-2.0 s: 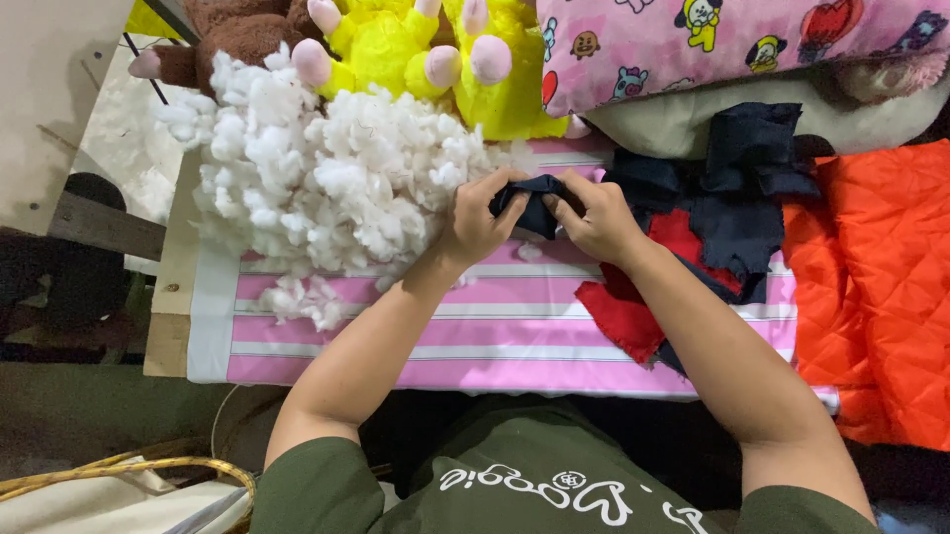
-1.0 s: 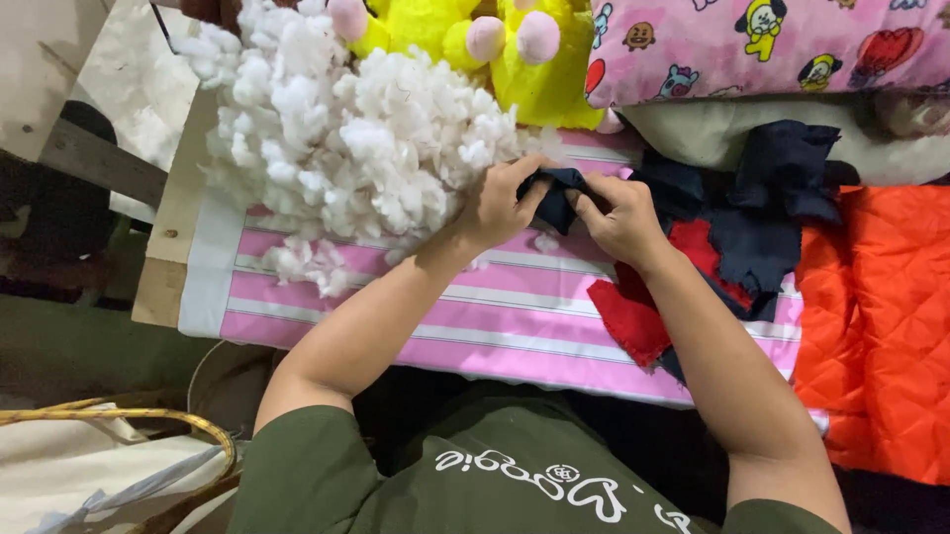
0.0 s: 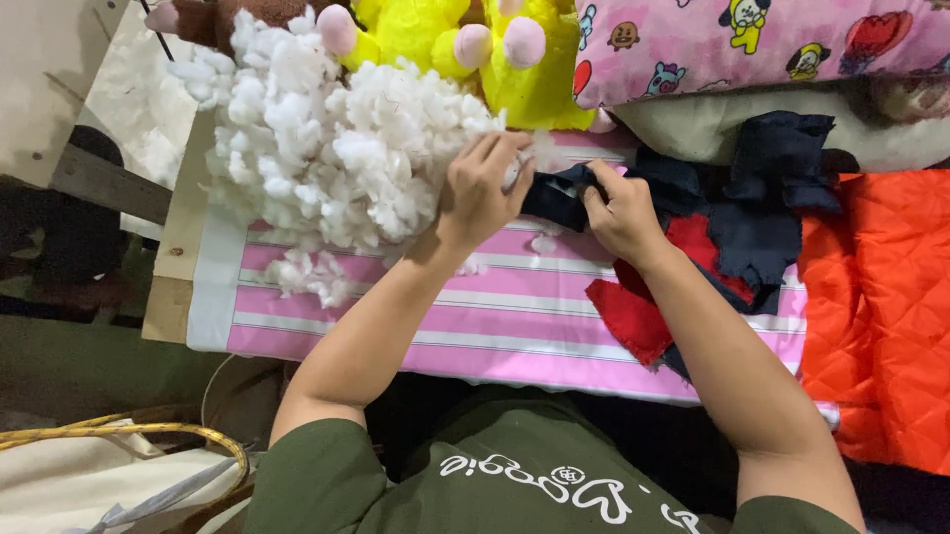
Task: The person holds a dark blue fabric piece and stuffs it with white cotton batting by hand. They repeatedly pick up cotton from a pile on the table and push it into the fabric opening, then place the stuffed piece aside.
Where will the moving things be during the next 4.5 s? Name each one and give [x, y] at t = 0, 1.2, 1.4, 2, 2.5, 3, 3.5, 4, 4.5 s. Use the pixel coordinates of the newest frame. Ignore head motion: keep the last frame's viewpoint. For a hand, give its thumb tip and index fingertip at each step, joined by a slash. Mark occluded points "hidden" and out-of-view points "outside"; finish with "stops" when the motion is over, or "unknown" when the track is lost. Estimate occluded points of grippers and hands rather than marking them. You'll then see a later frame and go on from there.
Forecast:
left hand: [537, 156]/[535, 146] [529, 152]/[532, 153] [529, 155]/[534, 161] [535, 163]/[540, 168] [540, 170]/[543, 179] [551, 185]/[551, 194] stops
right hand: [589, 183]/[576, 180] [580, 192]/[562, 181] [581, 188]/[572, 180] [575, 198]/[567, 186] [575, 194]/[565, 191] [572, 194]/[565, 194] [568, 197]/[566, 201] [574, 191]/[567, 198] [570, 187]/[567, 196]

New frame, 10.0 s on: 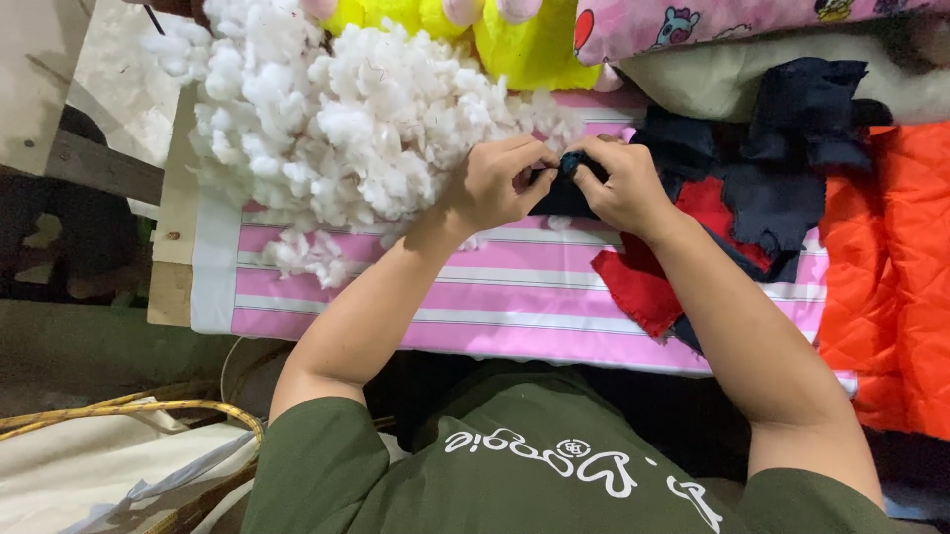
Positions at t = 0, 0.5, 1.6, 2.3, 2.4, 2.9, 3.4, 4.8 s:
small dark blue fabric pouch: [566, 184] [565, 184] [563, 177] [574, 147] [573, 147] [573, 150] [569, 159] [566, 156]
left hand: [552, 167]/[552, 171] [552, 163]/[552, 171] [542, 145]/[543, 164] [556, 147]/[547, 131] [549, 142]/[548, 120] [545, 144]/[553, 120] [550, 149]/[546, 142] [538, 142]/[552, 134]
right hand: [572, 163]/[559, 158] [573, 164]/[559, 158] [586, 155]/[565, 140] [590, 149]/[597, 141] [602, 157]/[605, 145] [612, 137]/[611, 145] [600, 136]/[597, 144] [570, 153]/[580, 141]

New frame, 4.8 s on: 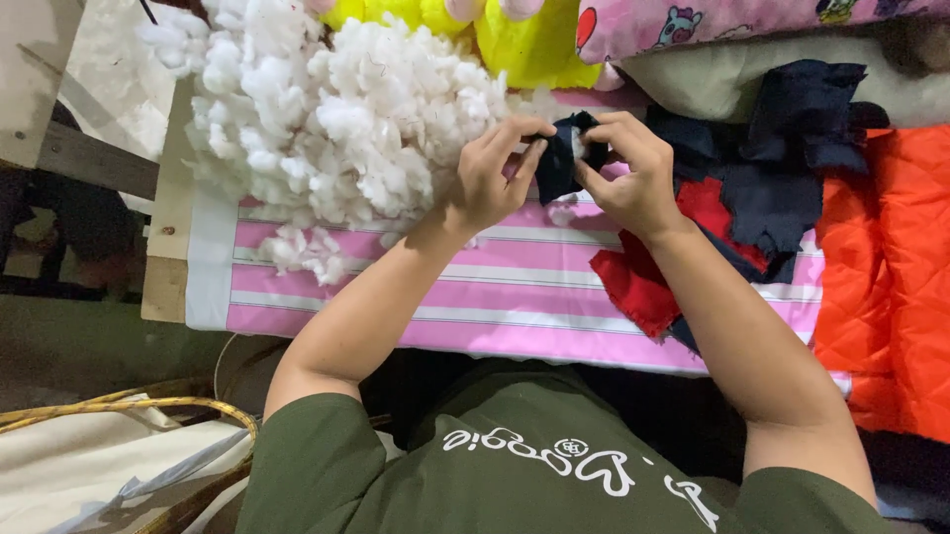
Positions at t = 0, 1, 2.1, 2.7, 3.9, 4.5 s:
small dark blue fabric pouch: [567, 154] [575, 155] [469, 74] [476, 135] [620, 123] [778, 232]
tuft of white cotton: hidden [602, 133] [553, 137] [558, 139] hidden hidden
left hand: [539, 140]/[554, 132] [563, 158]/[561, 123] [417, 80]/[426, 58] [442, 134]/[447, 117] [580, 120]/[601, 94] [757, 194]/[802, 191]
right hand: [570, 151]/[581, 140] [598, 133]/[599, 117] [562, 139]/[569, 128] [585, 204]/[568, 172] [664, 137]/[675, 108] [747, 328]/[738, 310]

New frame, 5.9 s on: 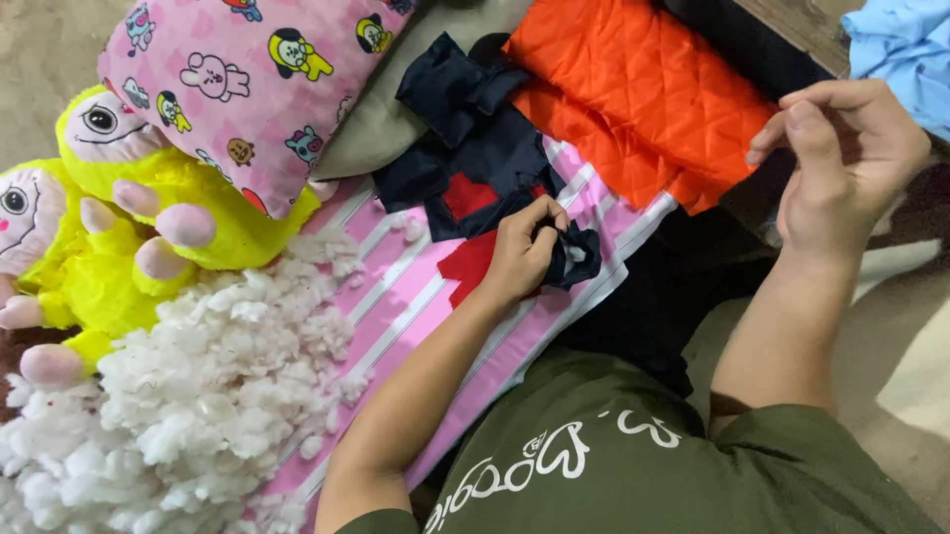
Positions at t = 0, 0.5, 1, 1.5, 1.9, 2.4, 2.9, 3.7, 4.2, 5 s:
small dark blue fabric pouch: [573, 255] [578, 256] [574, 254] [567, 204] [419, 237] [369, 263] [366, 260] [359, 259] [366, 231] [365, 278]
tuft of white cotton: hidden hidden hidden hidden hidden hidden hidden hidden [311, 277] [340, 274]
left hand: [547, 230]/[561, 233] [552, 235]/[565, 234] [549, 235]/[561, 234] [536, 200]/[546, 180] [359, 248]/[359, 232] [350, 280]/[364, 271] [364, 278]/[355, 265] [353, 273]/[352, 262] [293, 293]/[291, 288] [344, 282]/[339, 286]
right hand: [795, 101]/[791, 108] [782, 106]/[780, 110] [738, 124]/[736, 125] [592, 189]/[576, 149] [444, 227]/[425, 188] [359, 252]/[354, 244] [378, 264]/[344, 241] [360, 258]/[352, 237] [376, 222]/[365, 220] [389, 292]/[364, 264]

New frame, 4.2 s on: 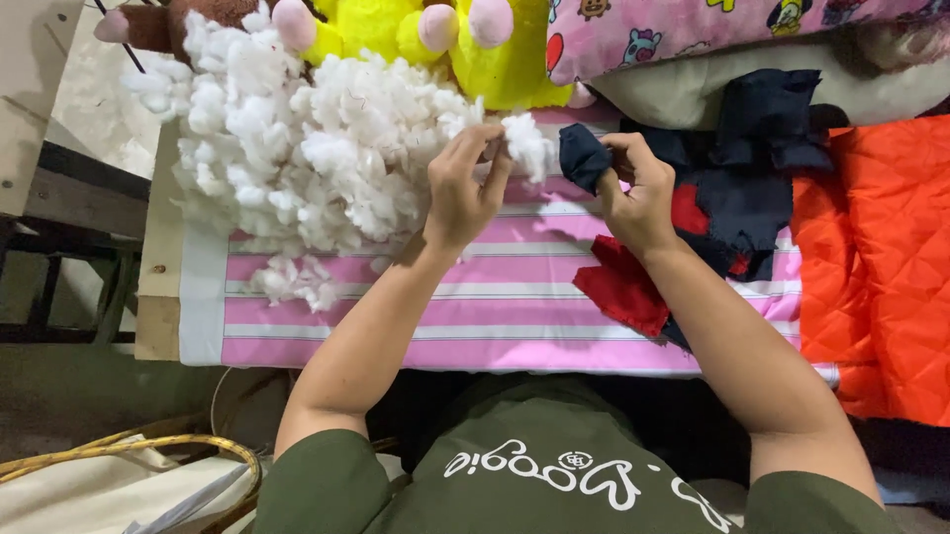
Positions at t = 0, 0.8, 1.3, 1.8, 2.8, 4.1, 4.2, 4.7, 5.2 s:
small dark blue fabric pouch: [585, 156] [553, 188] [556, 194] [550, 185] [556, 175] [550, 178] [560, 169] [556, 184] [549, 181]
tuft of white cotton: [527, 145] [545, 165] [582, 184] [566, 173] [608, 159] [575, 189] [575, 188] [588, 181] [583, 194]
left hand: [505, 143]/[509, 139] [539, 175]/[539, 173] [570, 197]/[582, 184] [557, 200]/[561, 152] [525, 171]/[548, 171] [545, 192]/[571, 168] [542, 186]/[576, 159] [564, 206]/[573, 158] [551, 198]/[567, 147]
right hand: [598, 157]/[595, 147] [553, 217]/[555, 178] [575, 209]/[563, 186] [542, 202]/[560, 134] [594, 152]/[600, 148] [559, 182]/[570, 190] [554, 185]/[573, 188] [578, 170]/[573, 171] [574, 183]/[564, 177]

